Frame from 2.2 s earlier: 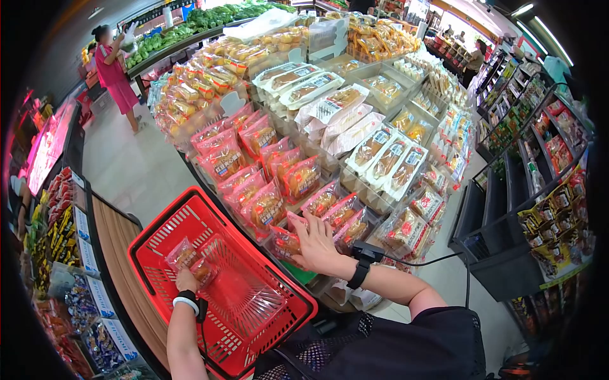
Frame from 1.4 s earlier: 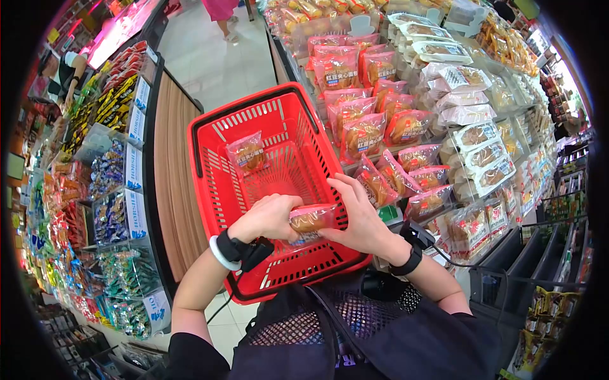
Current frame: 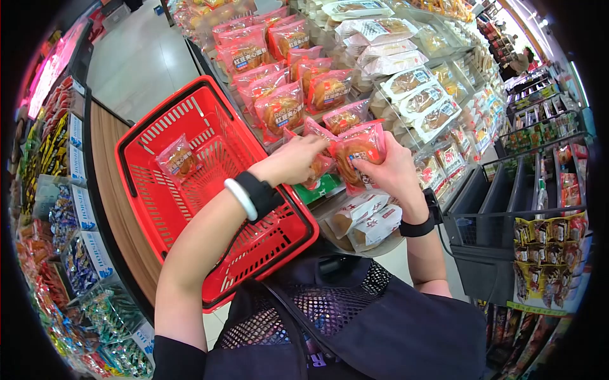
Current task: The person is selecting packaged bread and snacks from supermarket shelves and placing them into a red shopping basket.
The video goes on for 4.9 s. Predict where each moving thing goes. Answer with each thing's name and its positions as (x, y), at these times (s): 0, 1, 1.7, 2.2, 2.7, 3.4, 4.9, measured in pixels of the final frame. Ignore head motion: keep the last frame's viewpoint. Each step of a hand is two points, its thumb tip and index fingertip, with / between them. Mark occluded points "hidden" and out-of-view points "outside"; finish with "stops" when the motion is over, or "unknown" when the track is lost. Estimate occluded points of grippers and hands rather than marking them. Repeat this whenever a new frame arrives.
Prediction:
pink-wrapped round bun: (360, 154) (324, 173) (334, 174) (332, 162) (333, 164) hidden hidden
pink-wrapped round bun: (178, 160) (178, 160) (180, 158) (181, 157) (188, 161) (290, 191) (357, 176)
pink-wrapped round bun: (314, 165) (297, 161) (297, 161) (297, 161) (297, 161) hidden hidden
left hand: (309, 172)/(325, 140) (264, 147)/(268, 131) (201, 142)/(199, 131) (170, 162)/(163, 154) (182, 158)/(178, 160) (255, 199)/(257, 194) (309, 188)/(326, 166)
right hand: (357, 162)/(374, 139) (324, 184)/(335, 165) (340, 177)/(351, 148) (339, 175)/(341, 152) (333, 184)/(340, 150) (289, 211)/(296, 153) (390, 163)/(391, 164)

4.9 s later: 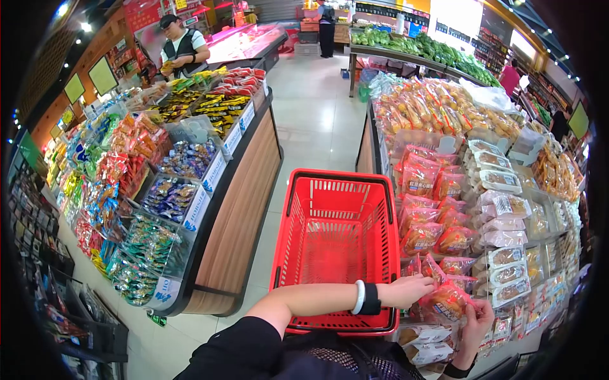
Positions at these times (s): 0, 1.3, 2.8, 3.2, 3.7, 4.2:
pink-wrapped round bun: (444, 306) (414, 301) (422, 308) (413, 301) (405, 302) (407, 303)
pink-wrapped round bun: hidden (416, 280) (424, 284) (405, 278) (411, 278) (409, 267)
left hand: (411, 298)/(431, 290) (409, 271)/(421, 274) (420, 283)/(434, 283) (413, 269)/(411, 266) (411, 269)/(418, 269) (412, 294)/(416, 293)
right hand: (468, 306)/(470, 306) (421, 303)/(430, 305) (453, 351)/(458, 340) (416, 320)/(428, 308) (419, 307)/(421, 305) (416, 312)/(424, 304)

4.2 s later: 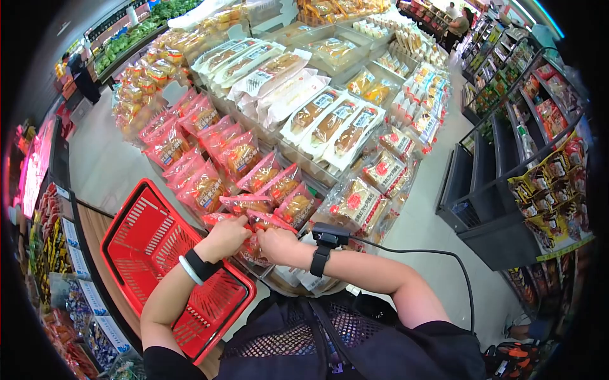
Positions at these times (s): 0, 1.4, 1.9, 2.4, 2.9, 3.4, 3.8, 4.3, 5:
long bread in white wrapper: (269, 74) (269, 74) (269, 74) (259, 81) (168, 229) (155, 248) (159, 260) (160, 269) (155, 270)
left hand: (240, 244)/(243, 239) (238, 236)/(235, 230) (235, 238)/(232, 231) (235, 236)/(231, 227) (183, 241)/(180, 229) (164, 257)/(159, 254) (168, 263)/(159, 268) (176, 270)/(153, 262) (170, 234)/(142, 216)
right hand: (263, 252)/(264, 238) (262, 233)/(268, 224) (256, 86)/(263, 91) (260, 88)/(263, 86) (216, 267)/(215, 261) (222, 276)/(215, 265) (237, 267)/(234, 260) (274, 137)/(278, 127) (279, 107)/(279, 107)

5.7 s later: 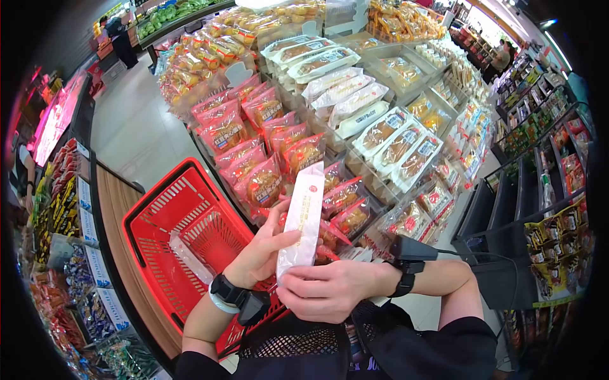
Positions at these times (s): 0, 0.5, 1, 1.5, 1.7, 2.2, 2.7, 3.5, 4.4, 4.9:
long bread in white wrapper: (303, 223) (242, 234) (204, 238) (192, 240) (192, 246) (187, 242) (197, 250) stops
long bread in white wrapper: (360, 103) (360, 103) (360, 103) (360, 103) (360, 103) (360, 103) (360, 103) (358, 101) (250, 249) (196, 243)
left hand: (296, 230)/(300, 203) (209, 246)/(243, 228) (194, 241)/(204, 229) (211, 250)/(200, 254) (209, 254)/(187, 254) (201, 249)/(190, 236) (224, 211)/(213, 199) (261, 210)/(252, 192) (247, 256)/(262, 232) (194, 238)/(191, 230)
right hand: (306, 306)/(294, 295) (304, 278)/(293, 255) (331, 274)/(324, 250) (337, 275)/(331, 253) (339, 278)/(330, 256) (341, 276)/(332, 256) (350, 169)/(346, 154) (358, 100)/(355, 99) (281, 295)/(281, 280) (291, 295)/(279, 277)

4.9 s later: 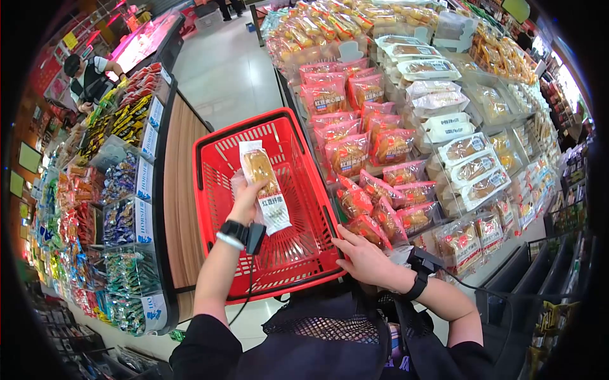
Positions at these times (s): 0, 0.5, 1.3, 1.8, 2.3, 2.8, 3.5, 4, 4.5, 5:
long bread in white wrapper: (440, 101) (440, 101) (440, 101) (440, 101) (440, 103) (439, 102) (376, 151) (306, 191) (274, 184) (283, 180)
left hand: (265, 180)/(264, 172) (273, 190)/(259, 170) (339, 169)/(337, 146) (338, 171)/(345, 153) (340, 171)/(346, 154) (338, 170)/(343, 155) (377, 177)/(371, 161) (286, 181)/(309, 173) (274, 182)/(270, 181) (293, 189)/(273, 181)
right hand: (340, 263)/(336, 242) (342, 259)/(339, 250) (425, 162)/(426, 151) (453, 111)/(453, 123) (438, 98)/(434, 104) (432, 90)/(438, 106) (375, 182)/(392, 151) (336, 264)/(328, 243) (355, 269)/(350, 251) (365, 280)/(361, 262)

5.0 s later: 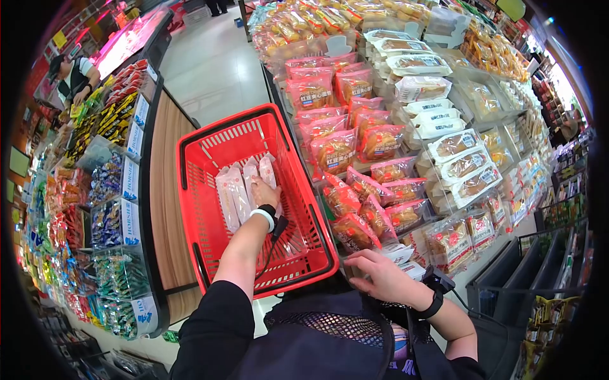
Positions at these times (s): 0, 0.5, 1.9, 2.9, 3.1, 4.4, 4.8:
long bread in white wrapper: (268, 178) (268, 172) (275, 188) (275, 188) (275, 188) (275, 188) hidden
long bread in white wrapper: (422, 88) (422, 88) (425, 90) (263, 211) (265, 202) (244, 184) (278, 177)
left hand: (279, 187)/(258, 179) (283, 197)/(275, 176) (328, 216)/(317, 184) (275, 204)/(286, 198) (266, 207)/(279, 193) (247, 180)/(247, 173) (277, 176)/(276, 171)
right hand: (354, 281)/(350, 263) (362, 272)/(356, 256) (431, 94)/(432, 92) (306, 280)/(292, 270) (307, 244)/(308, 209) (343, 265)/(339, 240) (346, 267)/(343, 247)

